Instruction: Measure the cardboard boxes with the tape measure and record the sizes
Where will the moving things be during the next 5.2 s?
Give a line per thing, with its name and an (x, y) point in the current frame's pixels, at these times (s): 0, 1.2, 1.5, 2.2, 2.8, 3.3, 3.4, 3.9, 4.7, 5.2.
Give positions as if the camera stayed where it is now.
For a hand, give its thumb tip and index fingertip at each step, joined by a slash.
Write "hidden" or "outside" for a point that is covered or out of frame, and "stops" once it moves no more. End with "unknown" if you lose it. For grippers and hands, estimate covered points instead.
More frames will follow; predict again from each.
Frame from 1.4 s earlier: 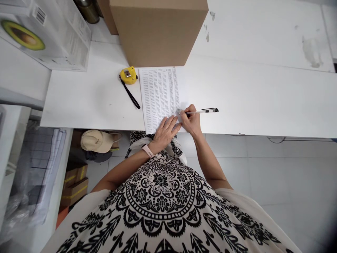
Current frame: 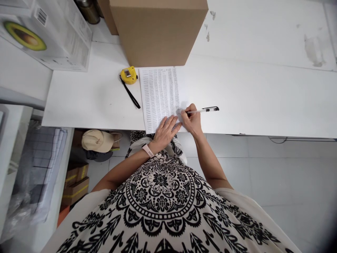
black and white pen: (201, 110) (203, 110) (203, 110) (204, 110) (204, 110) (203, 110) (203, 110) (204, 110) (180, 113) (180, 113)
yellow tape measure: (129, 75) (129, 75) (129, 75) (129, 75) (129, 75) (129, 75) (129, 75) (129, 75) (126, 73) (121, 69)
left hand: (174, 130)/(181, 123) (173, 130)/(181, 123) (174, 130)/(181, 123) (174, 130)/(181, 123) (174, 130)/(181, 123) (174, 130)/(181, 124) (174, 130)/(181, 124) (174, 130)/(182, 123) (146, 93)/(144, 83) (130, 71)/(119, 60)
right hand: (181, 111)/(187, 114) (182, 111)/(187, 114) (182, 111)/(187, 114) (183, 111)/(188, 114) (183, 111)/(188, 114) (183, 111)/(188, 114) (183, 111)/(188, 114) (183, 111)/(188, 114) (196, 106)/(193, 95) (198, 89)/(200, 79)

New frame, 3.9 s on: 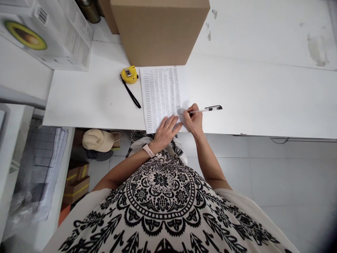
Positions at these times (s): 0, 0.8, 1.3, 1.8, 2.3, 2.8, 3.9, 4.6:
black and white pen: (204, 110) (180, 114) stops
yellow tape measure: (130, 74) (127, 73) (121, 68) (114, 33) (90, 63) (165, 93) (96, 46) (87, 53)
cardboard box with yellow tape: (159, 30) (159, 30) (159, 30) outside (159, 71) (160, 68) stops
left hand: (174, 130)/(182, 123) (146, 92)/(144, 83) (130, 70)/(120, 60) (113, 17)/(115, 15) (84, 46)/(95, 43) (178, 87)/(170, 50) (95, 26)/(99, 39) (87, 33)/(93, 46)
right hand: (184, 111)/(189, 114) (197, 106)/(193, 95) (199, 89)/(201, 78) outside (210, 43)/(216, 23) (211, 53)/(181, 89) (202, 44)/(206, 52) (199, 46)/(203, 59)

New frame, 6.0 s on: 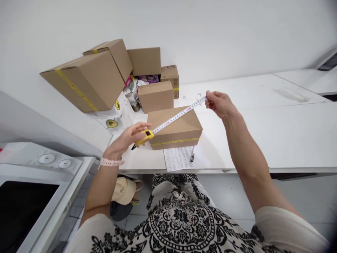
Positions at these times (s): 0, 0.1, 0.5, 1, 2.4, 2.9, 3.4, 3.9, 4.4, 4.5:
yellow tape measure: (144, 137) (160, 157) (184, 148) (185, 147) (181, 147) (139, 149) (131, 136) (128, 139) (151, 154) (170, 159)
cardboard box with yellow tape: (174, 129) (174, 129) (174, 129) (174, 129) (174, 129) (174, 129) (171, 131) (162, 131) (165, 131) (165, 131)
left hand: (150, 136)/(154, 129) (166, 154)/(171, 145) (188, 137)/(187, 140) (190, 134)/(188, 139) (186, 138)/(184, 136) (140, 145)/(139, 140) (126, 134)/(130, 126) (123, 136)/(125, 131) (152, 149)/(152, 140) (169, 151)/(172, 146)
right hand: (201, 93)/(206, 100) (193, 92)/(199, 97) (170, 103)/(176, 103) (172, 107)/(176, 107) (172, 102)/(178, 104) (207, 126)/(203, 130) (204, 125)/(198, 122) (191, 126)/(187, 122) (198, 116)/(194, 108) (193, 108)/(187, 98)

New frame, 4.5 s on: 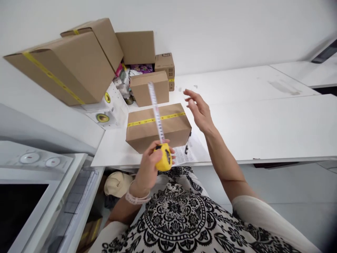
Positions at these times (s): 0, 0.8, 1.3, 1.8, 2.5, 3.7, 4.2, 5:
black and white pen: (187, 147) (187, 147) (187, 147) (187, 147) (187, 147) (187, 147) (188, 141) (208, 140)
yellow tape measure: (164, 157) (182, 158) (180, 154) (176, 151) (127, 149) hidden (144, 147) (142, 145)
cardboard box with yellow tape: (158, 127) (158, 127) (158, 127) (158, 127) (155, 125) (156, 114) stops
printed paper sheet: (182, 153) (182, 153) (182, 153) (182, 153) (182, 153) (180, 142) (177, 146) (181, 145)
left hand: (163, 148)/(166, 143) (186, 147)/(181, 139) (182, 141)/(177, 134) (179, 144)/(176, 141) (121, 147)/(119, 142) unknown
right hand: (189, 101)/(183, 90) (164, 107)/(163, 107) (163, 107)/(163, 106) (167, 99)/(167, 98) (185, 137)/(182, 126) (178, 152)/(173, 147) (185, 138)/(188, 137) (208, 132)/(203, 137)

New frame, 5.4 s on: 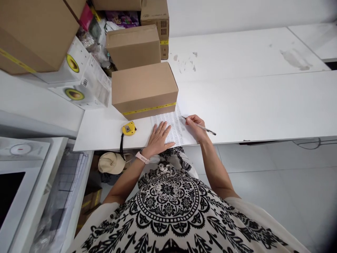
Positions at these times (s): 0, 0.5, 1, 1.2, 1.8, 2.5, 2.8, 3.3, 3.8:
left hand: (173, 142)/(170, 126) (183, 148)/(182, 132) stops
right hand: (187, 118)/(187, 120) (188, 121)/(189, 125) (185, 128)/(189, 132) stops

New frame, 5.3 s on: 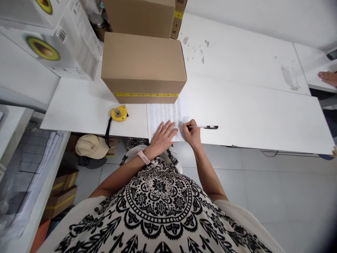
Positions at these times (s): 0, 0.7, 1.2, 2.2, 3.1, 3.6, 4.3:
black and white pen: (201, 126) (202, 127) (203, 127) (208, 128) (204, 126) stops
yellow tape measure: (119, 113) (119, 113) (119, 113) (119, 113) (144, 127) (137, 123) (82, 51)
left hand: (174, 141)/(178, 129) (174, 141)/(178, 130) (175, 141)/(177, 129) (175, 141)/(178, 130) (147, 133)/(141, 118) (138, 129)/(131, 112) (79, 39)/(77, 47)
right hand: (183, 124)/(187, 128) (184, 124)/(187, 128) (184, 124)/(188, 128) (187, 122)/(189, 125) (173, 126)/(170, 119) (184, 116)/(182, 123) (186, 63)/(187, 69)

